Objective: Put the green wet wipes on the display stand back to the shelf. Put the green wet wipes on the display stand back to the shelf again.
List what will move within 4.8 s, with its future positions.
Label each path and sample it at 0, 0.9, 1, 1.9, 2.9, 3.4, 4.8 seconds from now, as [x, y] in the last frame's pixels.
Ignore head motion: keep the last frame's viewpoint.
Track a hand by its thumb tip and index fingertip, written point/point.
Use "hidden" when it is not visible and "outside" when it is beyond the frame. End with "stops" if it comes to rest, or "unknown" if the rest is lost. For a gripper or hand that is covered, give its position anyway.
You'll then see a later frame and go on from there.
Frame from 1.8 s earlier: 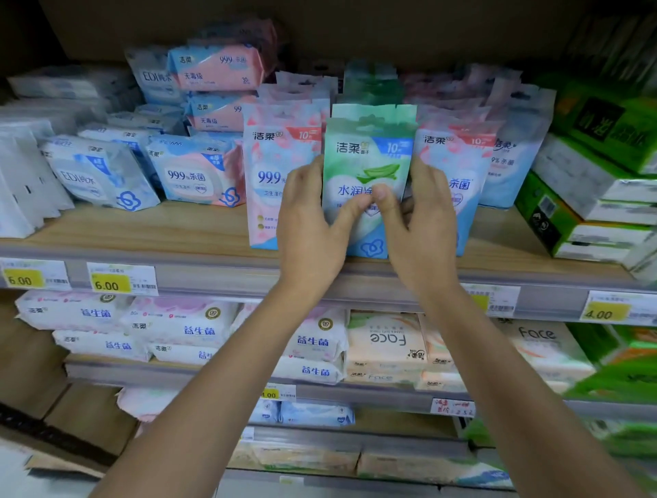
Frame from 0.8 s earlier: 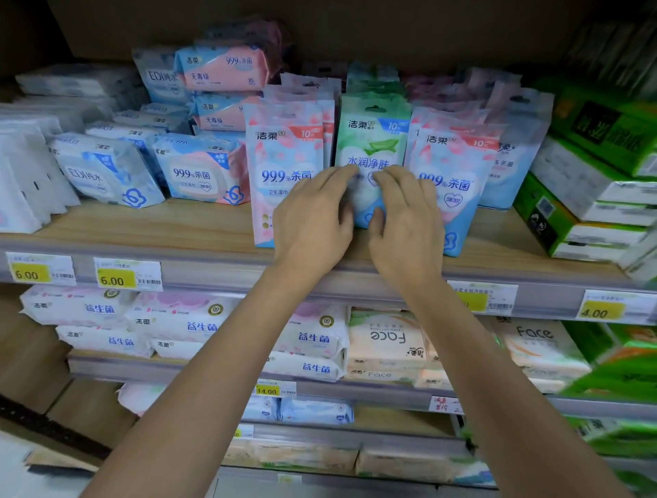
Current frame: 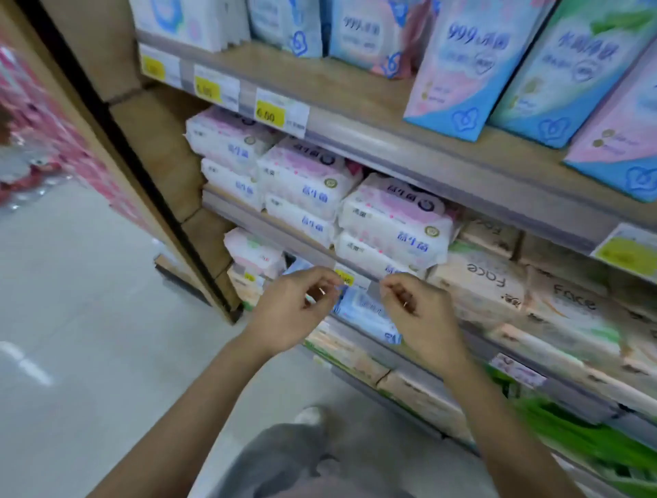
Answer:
left hand: [335, 290]/[343, 285] outside outside outside outside outside outside
right hand: [384, 290]/[377, 289] outside outside outside outside outside outside

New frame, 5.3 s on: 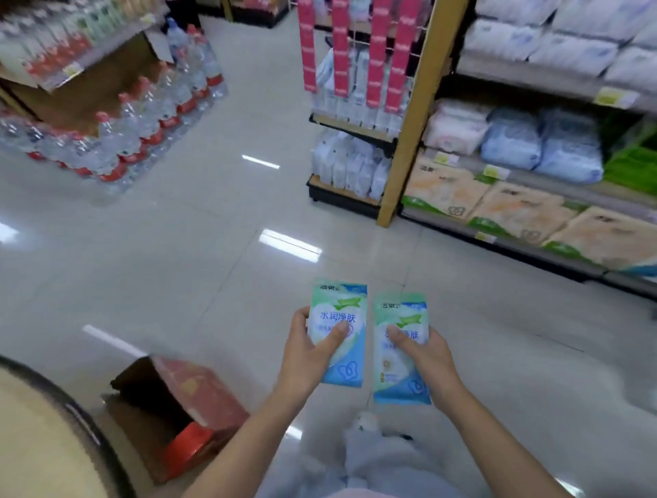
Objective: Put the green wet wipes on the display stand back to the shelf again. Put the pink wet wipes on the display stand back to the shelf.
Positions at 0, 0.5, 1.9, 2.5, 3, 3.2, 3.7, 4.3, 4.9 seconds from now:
green wet wipes pack: [338, 334] [470, 212] outside outside outside outside outside hidden hidden
green wet wipes pack: [401, 347] [549, 231] outside outside outside outside hidden hidden hidden
left hand: [351, 321]/[329, 313] [471, 213]/[453, 208] outside outside outside outside outside [596, 146]/[592, 147] [579, 337]/[564, 334]
right hand: [393, 328]/[394, 324] [533, 225]/[534, 228] outside outside outside outside outside [629, 150]/[626, 156] [528, 232]/[531, 234]

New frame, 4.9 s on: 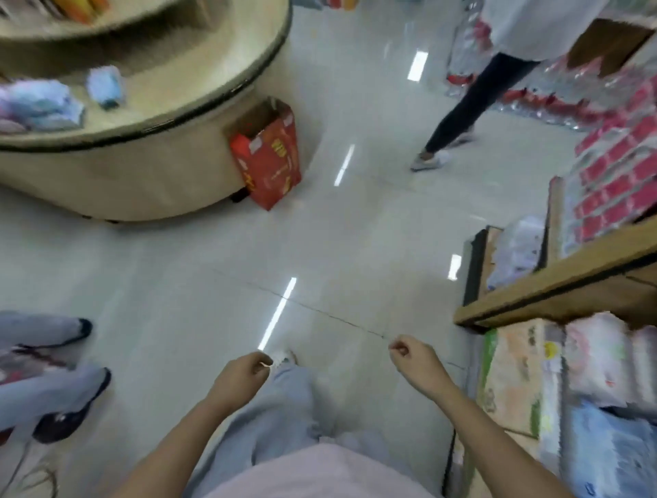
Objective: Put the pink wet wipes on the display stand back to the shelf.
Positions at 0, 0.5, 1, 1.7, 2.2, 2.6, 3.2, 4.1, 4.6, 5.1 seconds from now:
pink and blue wet wipes pouch: [106, 86] [106, 86] [106, 86] [106, 86] [106, 85] [105, 87] [83, 52] [180, 110] [212, 201] [201, 169]
pink and blue wet wipes pouch: hidden hidden hidden hidden hidden [114, 73] [121, 42] [167, 166] [175, 275] [177, 240]
left hand: [265, 367]/[272, 363] [166, 286]/[172, 282] [145, 202]/[147, 197] [79, 128]/[85, 129] [106, 74]/[96, 89] [101, 68]/[101, 91] [77, 39]/[76, 45] [175, 100]/[186, 106] [189, 189]/[229, 204] [187, 164]/[207, 169]
right hand: [391, 353]/[389, 356] [309, 257]/[304, 259] [261, 165]/[257, 168] [139, 91]/[134, 91] [116, 78]/[123, 77] [109, 72]/[106, 76] [114, 31]/[123, 43] [174, 161]/[180, 168] [186, 271]/[192, 279] [184, 229]/[204, 246]

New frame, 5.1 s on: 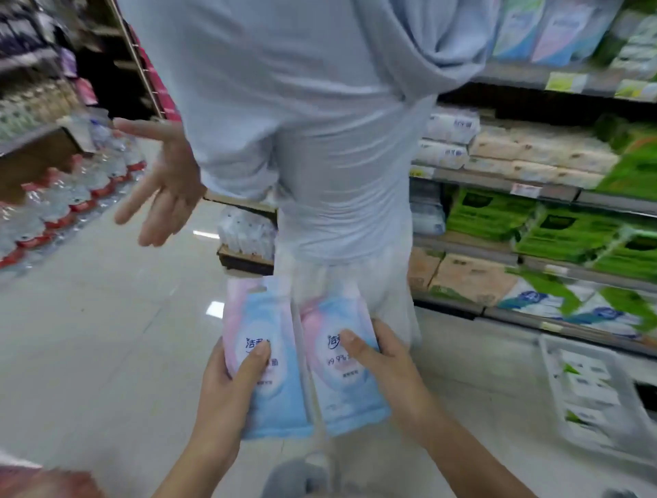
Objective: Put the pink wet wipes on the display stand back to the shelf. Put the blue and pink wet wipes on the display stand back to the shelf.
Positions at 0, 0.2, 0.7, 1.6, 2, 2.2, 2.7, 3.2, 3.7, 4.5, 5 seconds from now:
pink and blue wet wipes pouch: [263, 356] [319, 359] [438, 200] [572, 73] [576, 27] [568, 21] [596, 17] [609, 20] [609, 21] [606, 12] outside
pink and blue wet wipes pouch: [344, 359] [390, 360] [493, 219] [601, 86] [624, 15] [605, 13] [619, 16] hidden hidden hidden hidden
left hand: [275, 347]/[271, 339] [329, 345]/[318, 327] [438, 201]/[426, 194] [575, 71]/[556, 73] [574, 28]/[562, 24] [569, 21]/[554, 19] [597, 19]/[587, 12] [608, 27]/[588, 5] [586, 37]/[586, 12] [574, 56]/[582, 45] [547, 69]/[554, 65]
right hand: [343, 336]/[344, 337] [395, 339]/[391, 338] [496, 204]/[493, 205] [610, 71]/[603, 74] [631, 5]/outside [614, 6]/[621, 4] [615, 20]/[610, 18] [623, 22]/[620, 19] [612, 31]/[625, 23] [584, 62]/[581, 49] [579, 57]/[570, 62]

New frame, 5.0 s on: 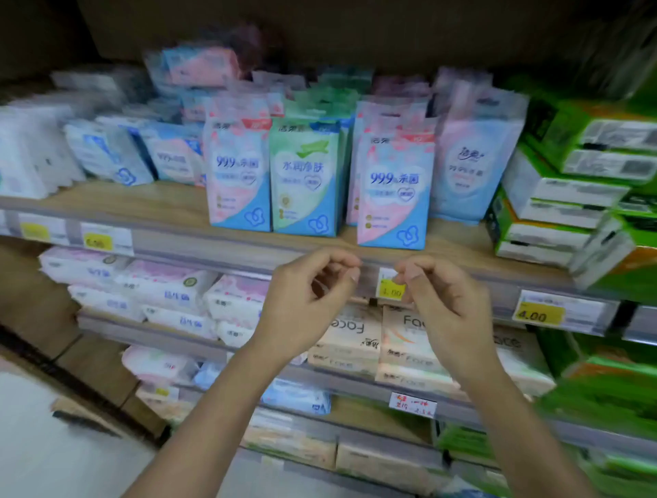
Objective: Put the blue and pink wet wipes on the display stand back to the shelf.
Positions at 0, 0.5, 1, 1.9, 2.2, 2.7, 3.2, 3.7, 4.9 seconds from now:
left hand: [352, 284]/[359, 280] outside unknown
right hand: [405, 274]/[390, 278] outside outside unknown

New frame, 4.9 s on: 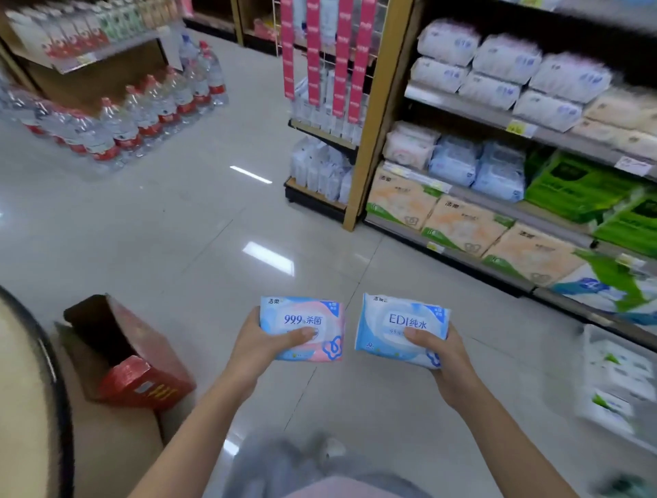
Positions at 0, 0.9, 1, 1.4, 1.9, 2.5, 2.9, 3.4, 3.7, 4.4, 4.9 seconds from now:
blue and pink 99.9% wipes pack: [301, 329] [435, 100] [451, 82] [493, 20] outside outside outside outside outside outside outside
blue EDI wipes pack: [402, 331] [500, 128] [515, 104] outside outside outside stops
left hand: [312, 336]/[300, 313] [446, 99]/[435, 87] [463, 79]/[449, 74] [505, 18]/[490, 8] outside outside outside outside outside outside [426, 99]/[432, 95]
right hand: [406, 338]/[403, 315] [501, 123]/[506, 129] [515, 100]/[518, 112] outside/[577, 1] outside outside outside outside outside outside [448, 109]/[452, 107]

